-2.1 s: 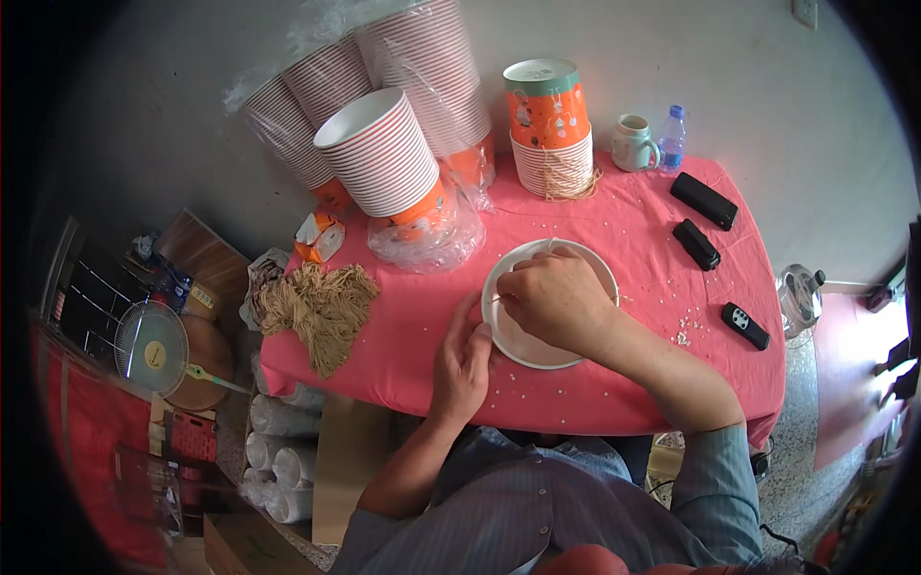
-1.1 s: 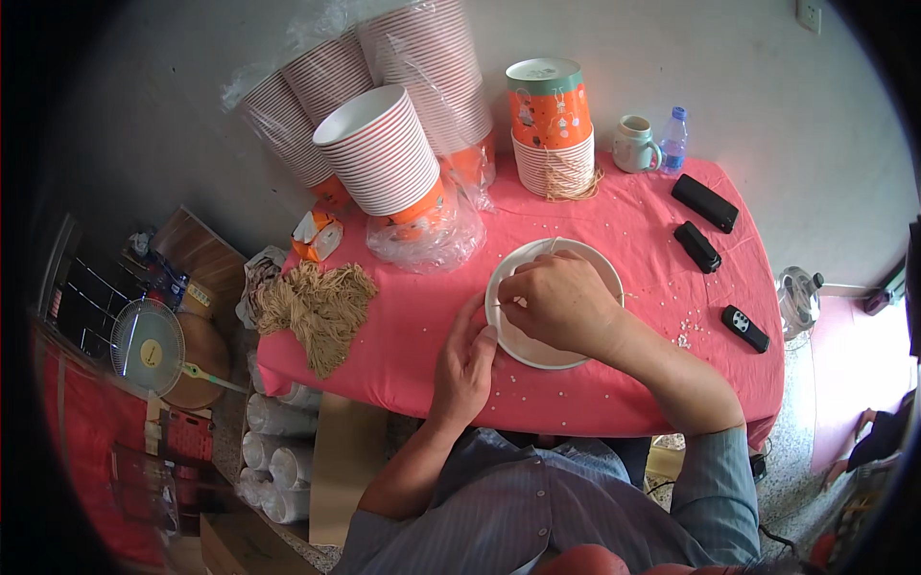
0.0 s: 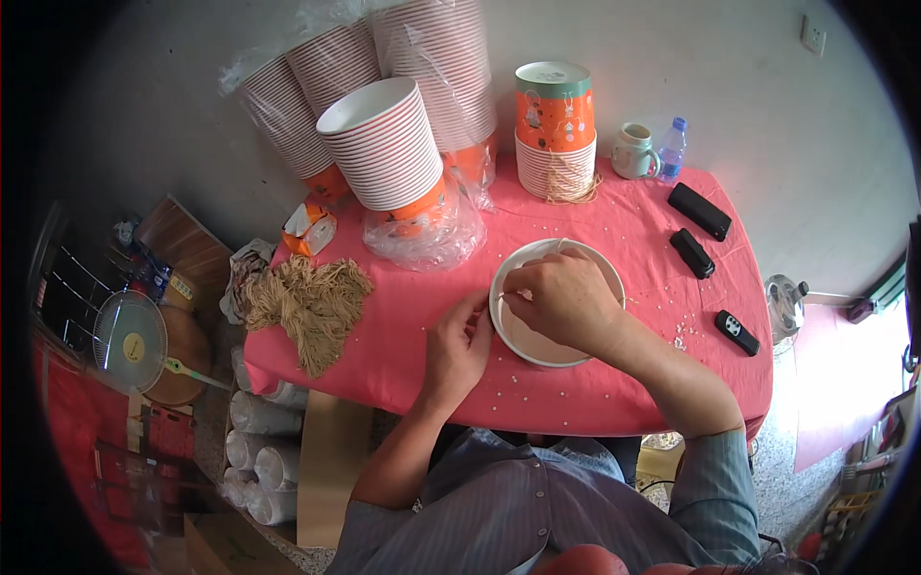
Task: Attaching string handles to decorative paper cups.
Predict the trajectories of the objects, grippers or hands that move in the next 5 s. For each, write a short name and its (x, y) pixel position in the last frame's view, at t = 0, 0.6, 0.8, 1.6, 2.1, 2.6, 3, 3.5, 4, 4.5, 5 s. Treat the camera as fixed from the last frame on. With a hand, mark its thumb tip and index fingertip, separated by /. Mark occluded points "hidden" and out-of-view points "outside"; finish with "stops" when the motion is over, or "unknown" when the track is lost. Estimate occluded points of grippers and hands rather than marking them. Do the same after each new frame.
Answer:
orange decorated paper cup: (557, 306) (551, 308) (536, 308) stops
tan string handle: (502, 295) (502, 296) (499, 294) (484, 272) (481, 272) (498, 266) (509, 287) (489, 273) (492, 260) (490, 284) (488, 278)
left hand: (488, 312)/(490, 290) (492, 307)/(492, 292) (486, 301)/(487, 296) (481, 280)/(491, 260) (477, 275)/(483, 280) (493, 270)/(494, 276) (499, 299)/(499, 302) (479, 269)/(485, 282) (479, 275)/(485, 280) (478, 273)/(484, 275) (463, 277)/(466, 288)
right hand: (517, 301)/(518, 294) (517, 301)/(516, 295) (522, 298)/(518, 291) (490, 275)/(489, 276) (475, 257)/(478, 265) (499, 240)/(490, 228) (490, 253)/(485, 247) (503, 291)/(517, 285) (511, 246)/(510, 243) (519, 283)/(514, 275) (512, 264)/(509, 256)

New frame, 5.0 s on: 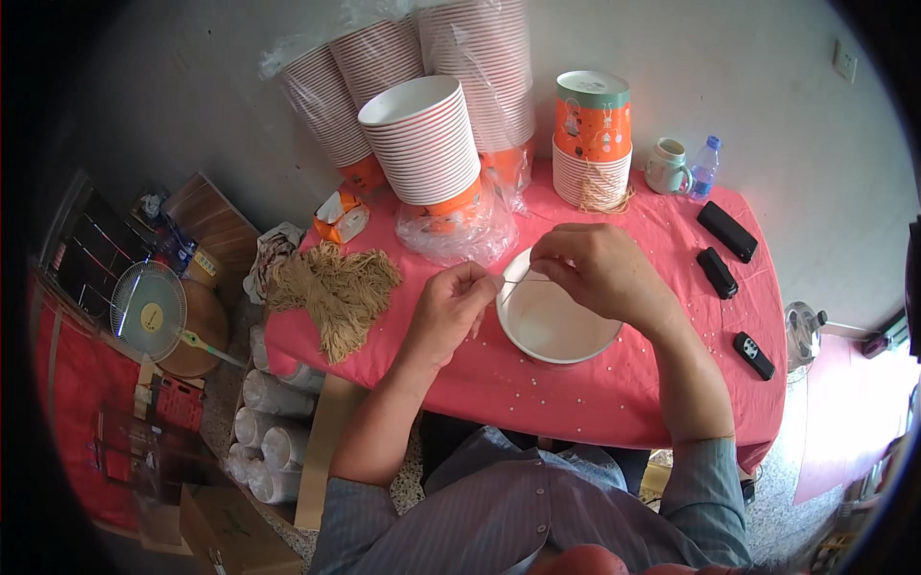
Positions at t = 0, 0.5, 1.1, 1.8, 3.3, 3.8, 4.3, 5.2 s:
left hand: (494, 277)/(495, 288) (497, 274)/(501, 285) (509, 295)/(514, 290) (495, 289)/(506, 294) (505, 296)/(511, 305) (495, 291)/(507, 296) (502, 284)/(509, 294) (470, 286)/(482, 295)
right hand: (543, 268)/(541, 260) (555, 274)/(554, 265) (517, 289)/(520, 283) (530, 281)/(522, 273) (526, 286)/(512, 280) (528, 294)/(520, 284) (534, 297)/(527, 293) (553, 283)/(550, 280)

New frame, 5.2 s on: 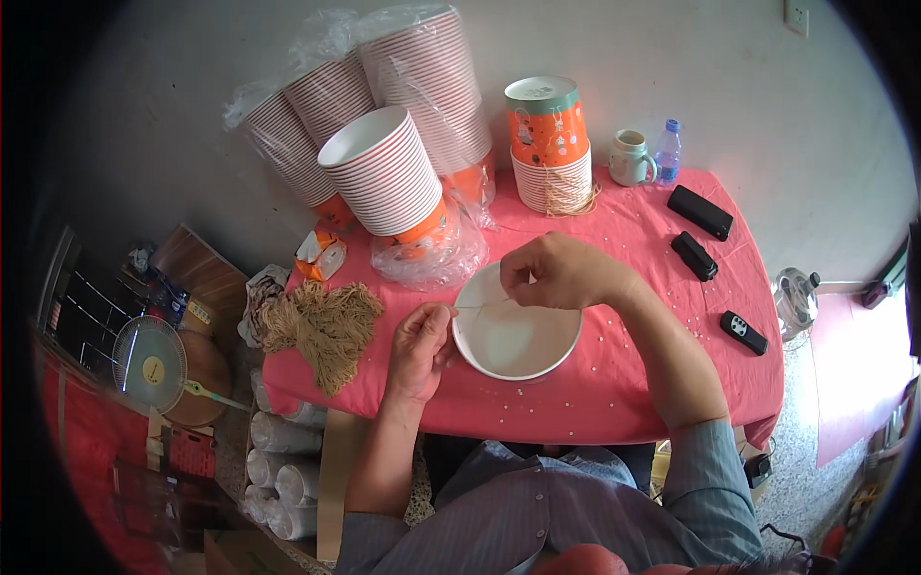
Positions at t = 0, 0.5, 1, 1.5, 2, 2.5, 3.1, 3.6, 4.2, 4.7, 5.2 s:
orange decorated paper cup: (517, 322) (517, 322) (517, 322) (517, 322) (517, 322) (517, 322) (517, 322) (517, 322) (522, 329) (518, 314) (522, 301)
tan string handle: (482, 305) (471, 311) (473, 310) (471, 314) (477, 318) (487, 294) (500, 270) (483, 302) (499, 262) (513, 241) (480, 275)
left hand: (442, 308)/(455, 316) (442, 312)/(456, 320) (441, 314)/(454, 319) (442, 314)/(455, 319) (441, 316)/(449, 310) (485, 303)/(483, 297) (447, 328)/(447, 327) (456, 325)/(458, 321) (463, 330)/(463, 328) (465, 341)/(463, 314) (496, 338)/(491, 280)
right hand: (521, 295)/(519, 292) (500, 311)/(493, 303) (500, 302)/(493, 297) (503, 313)/(497, 309) (503, 295)/(482, 290) (499, 298)/(491, 291) (535, 246)/(538, 252) (517, 308)/(481, 284) (532, 216)/(520, 200) (556, 210)/(545, 199) (530, 301)/(509, 299)

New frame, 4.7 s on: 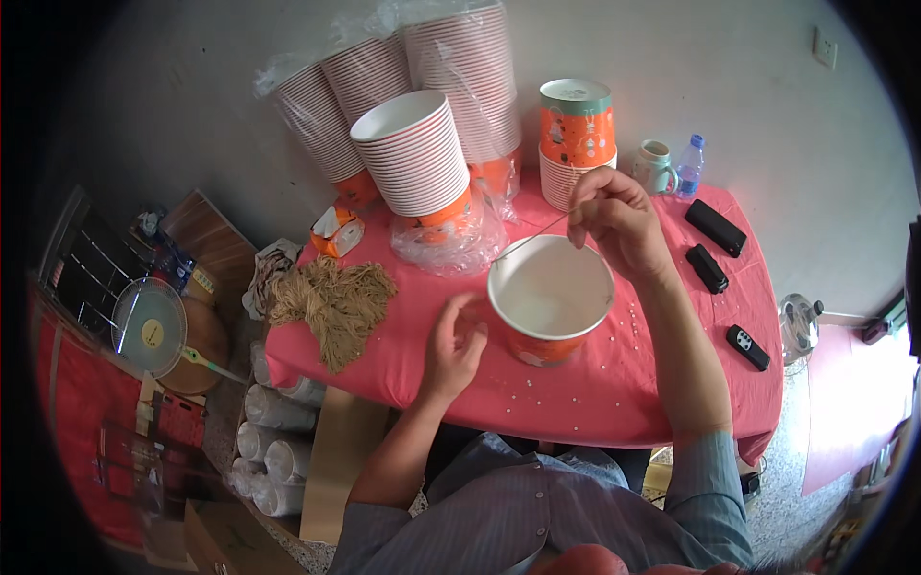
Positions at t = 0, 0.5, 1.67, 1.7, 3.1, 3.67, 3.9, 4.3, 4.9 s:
orange decorated paper cup: (550, 298) (549, 287) (490, 261) (489, 261) (576, 90) (578, 114) (578, 119) stops
tan string handle: (544, 230) (511, 259) (484, 264) (482, 262) hidden hidden hidden hidden hidden
left hand: (481, 327)/(481, 301) (512, 327)/(514, 269) (460, 267)/(457, 266) (453, 260)/(450, 260) (487, 249)/(485, 247) (493, 251)/(491, 250) stops
right hand: (588, 205)/(579, 194) (556, 289)/(537, 286) (543, 296)/(526, 276) (540, 297)/(523, 274) (611, 53)/(611, 68) (615, 78)/(616, 92) (612, 83)/(613, 98) (611, 88)/(614, 104) (565, 78)/(584, 66)

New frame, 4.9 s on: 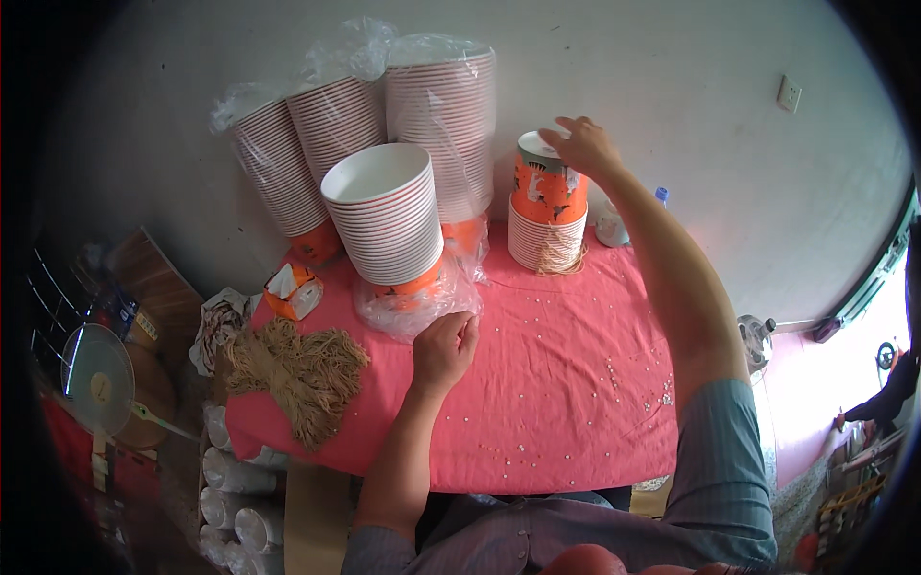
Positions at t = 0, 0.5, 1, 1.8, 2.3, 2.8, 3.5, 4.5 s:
orange decorated paper cup: (376, 174) (376, 174) (376, 174) (369, 175) (370, 149) (495, 252) (532, 347) (532, 347)
left hand: (475, 322)/(471, 318) (485, 329)/(482, 327) (490, 328)/(486, 329) (497, 328)/(488, 333) (455, 305)/(435, 278) (421, 298)/(395, 271) (325, 337)/(323, 337) (323, 303)/(323, 303)
right hand: (543, 133)/(559, 120) (516, 147)/(539, 131) (518, 149)/(540, 134) (400, 191)/(406, 185) (402, 127)/(397, 112) (573, 282)/(565, 277) (609, 342)/(593, 322) (562, 333)/(544, 320)

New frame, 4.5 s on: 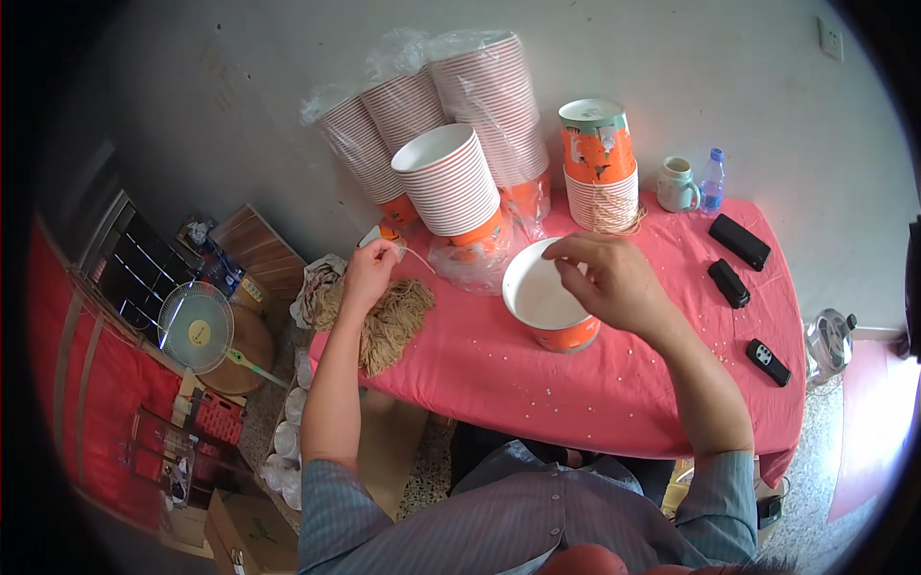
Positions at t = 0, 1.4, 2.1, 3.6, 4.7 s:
tan string handle: (414, 256) (535, 318) (531, 279) (573, 239) (564, 247)
left hand: (397, 251)/(398, 252) (520, 297)/(525, 282) (518, 269)/(514, 282) (573, 272)/(566, 283) (510, 326)/(513, 318)
right hand: (568, 268)/(553, 256) (538, 310)/(532, 310) (548, 281)/(539, 275) (594, 245)/(591, 238) (575, 254)/(575, 254)

